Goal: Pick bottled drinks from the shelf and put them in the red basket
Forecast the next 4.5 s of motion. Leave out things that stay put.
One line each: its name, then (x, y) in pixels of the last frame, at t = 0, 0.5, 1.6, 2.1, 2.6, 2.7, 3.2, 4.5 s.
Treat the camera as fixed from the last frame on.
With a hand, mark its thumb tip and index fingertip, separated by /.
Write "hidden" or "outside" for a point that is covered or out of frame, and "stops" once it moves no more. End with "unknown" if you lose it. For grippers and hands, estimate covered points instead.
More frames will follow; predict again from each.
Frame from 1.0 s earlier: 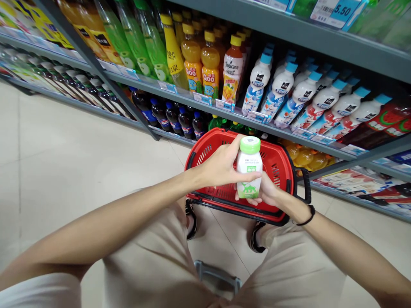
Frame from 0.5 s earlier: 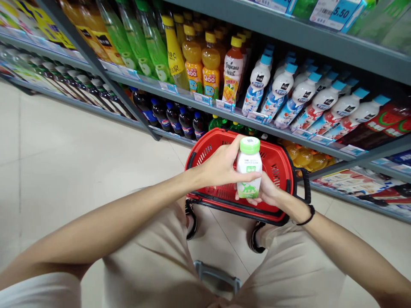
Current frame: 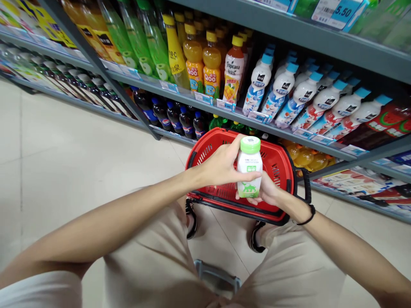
white coconut water bottle with green cap: (249, 168) (249, 168) (249, 168) (249, 167) (249, 167) (248, 167) (244, 163) (238, 150)
left hand: (261, 177)/(251, 149) (260, 177)/(250, 150) (260, 177)/(250, 150) (260, 178)/(250, 150) (259, 176)/(250, 148) (259, 174)/(250, 148) (255, 154)/(246, 142) (241, 132)/(234, 135)
right hand: (244, 168)/(232, 183) (244, 169)/(232, 183) (246, 165)/(232, 181) (246, 166)/(230, 179) (245, 167)/(231, 180) (246, 167)/(231, 180) (248, 165)/(233, 186) (246, 168)/(240, 174)

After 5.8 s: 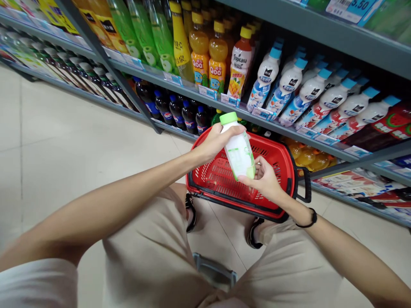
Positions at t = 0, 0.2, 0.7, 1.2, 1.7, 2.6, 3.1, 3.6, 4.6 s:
left hand: (246, 128)/(243, 133) (243, 125)/(242, 130) (243, 117)/(244, 129) (245, 124)/(245, 131) (255, 133)/(241, 133) (245, 123)/(246, 129) (243, 125)/(242, 129) (244, 124)/(241, 129) (238, 115)/(237, 122)
right hand: (235, 179)/(254, 169) (238, 178)/(251, 166) (251, 170)/(248, 176) (237, 179)/(243, 172) (237, 175)/(251, 166) (240, 175)/(243, 172) (234, 178)/(249, 167) (238, 176)/(248, 169) (248, 168)/(244, 173)

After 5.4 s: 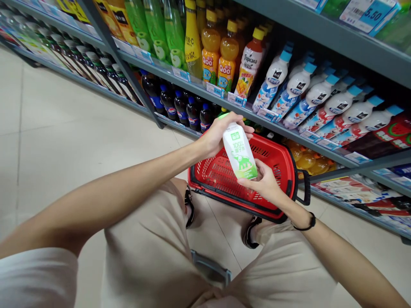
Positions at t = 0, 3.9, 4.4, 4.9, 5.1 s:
white coconut water bottle with green cap: (239, 150) hidden hidden (273, 172) hidden
white coconut water bottle with green cap: hidden outside outside hidden (324, 162)
left hand: (245, 116)/(243, 125) outside outside unknown

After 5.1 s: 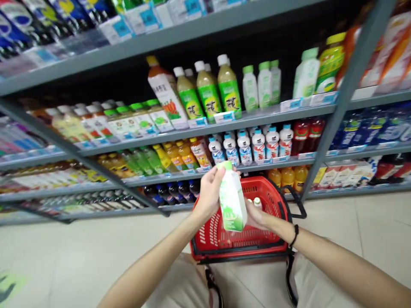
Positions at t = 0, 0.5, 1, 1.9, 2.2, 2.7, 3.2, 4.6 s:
white coconut water bottle with green cap: (232, 198) (210, 214) (210, 213) (213, 215) stops
left hand: (226, 164)/(229, 164) (192, 197)/(199, 191) (194, 200)/(200, 192) (197, 201)/(203, 194) stops
right hand: (234, 197)/(221, 218) (208, 221)/(216, 219) (210, 227)/(219, 214) (213, 229)/(220, 214) stops

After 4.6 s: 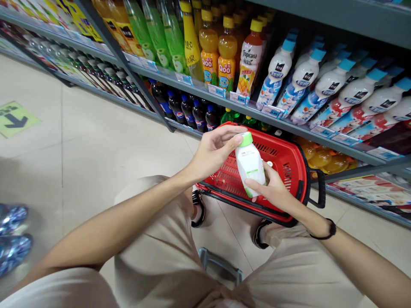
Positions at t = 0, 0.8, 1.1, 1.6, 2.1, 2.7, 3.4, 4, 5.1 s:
white coconut water bottle with green cap: (250, 166) (251, 166) (251, 165) (255, 166) (257, 167) (255, 172) (247, 175) (247, 175) (249, 172)
right hand: (242, 181)/(247, 167) (242, 190)/(250, 169) (254, 186)/(243, 177) (262, 170)/(242, 174) (269, 161)/(240, 175) (265, 182)/(239, 185) (252, 184)/(238, 183) (251, 183)/(240, 185) (254, 170)/(235, 182)

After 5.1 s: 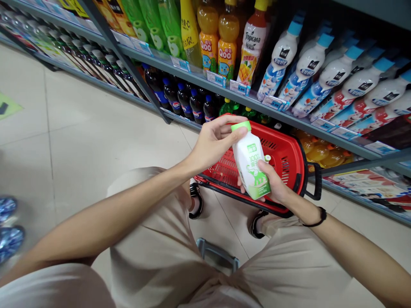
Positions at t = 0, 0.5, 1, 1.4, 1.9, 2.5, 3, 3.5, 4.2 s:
white coconut water bottle with green cap: (250, 162) (245, 167) (244, 164) (249, 165) (249, 168) (247, 163) (239, 153) stops
left hand: (253, 130)/(249, 124) (257, 137)/(245, 133) (253, 132)/(242, 132) (255, 135)/(246, 130) (257, 140)/(246, 135) (252, 130)/(244, 129) (240, 116)/(233, 120) stops
right hand: (256, 160)/(235, 173) (253, 163)/(233, 177) (238, 180)/(240, 168) (245, 180)/(242, 170) (246, 167)/(241, 178) (244, 171)/(237, 174) (239, 182)/(234, 164) (239, 179)/(235, 165) (233, 182)/(238, 164)

